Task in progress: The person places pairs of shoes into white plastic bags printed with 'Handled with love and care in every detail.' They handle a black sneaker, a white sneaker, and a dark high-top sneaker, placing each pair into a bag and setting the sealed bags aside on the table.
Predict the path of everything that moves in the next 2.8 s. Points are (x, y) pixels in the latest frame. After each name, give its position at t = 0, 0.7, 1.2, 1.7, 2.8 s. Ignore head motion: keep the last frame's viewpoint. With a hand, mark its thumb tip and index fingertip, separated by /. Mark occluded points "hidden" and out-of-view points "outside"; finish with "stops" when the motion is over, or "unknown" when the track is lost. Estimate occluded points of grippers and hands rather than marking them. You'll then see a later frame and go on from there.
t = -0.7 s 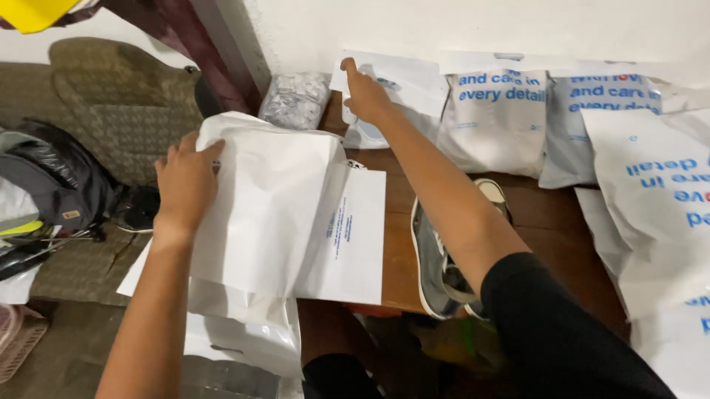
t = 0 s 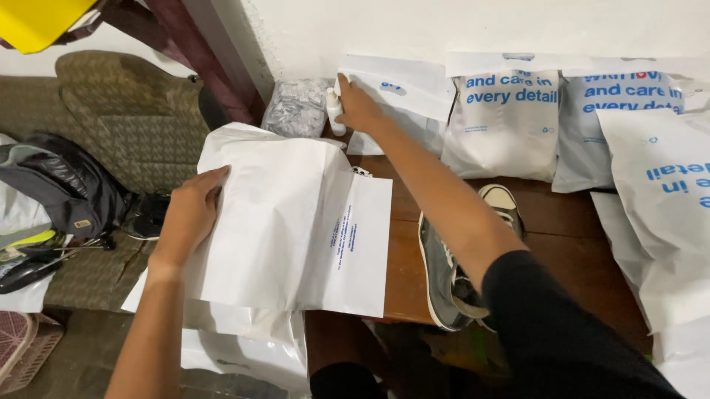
white plastic bag: (266, 222) (250, 238) (251, 239) (253, 238) (403, 170)
black-and-white printed stickers: (362, 172) (360, 178) (361, 179) (341, 162) hidden
left hand: (210, 190)/(229, 167) (183, 224)/(211, 191) (191, 222)/(211, 193) (191, 211)/(193, 188) (390, 74)/(352, 93)
right hand: (338, 114)/(338, 77) (360, 187)/(352, 168) (364, 189)/(351, 171) (347, 159)/(344, 159) (506, 132)/(519, 97)

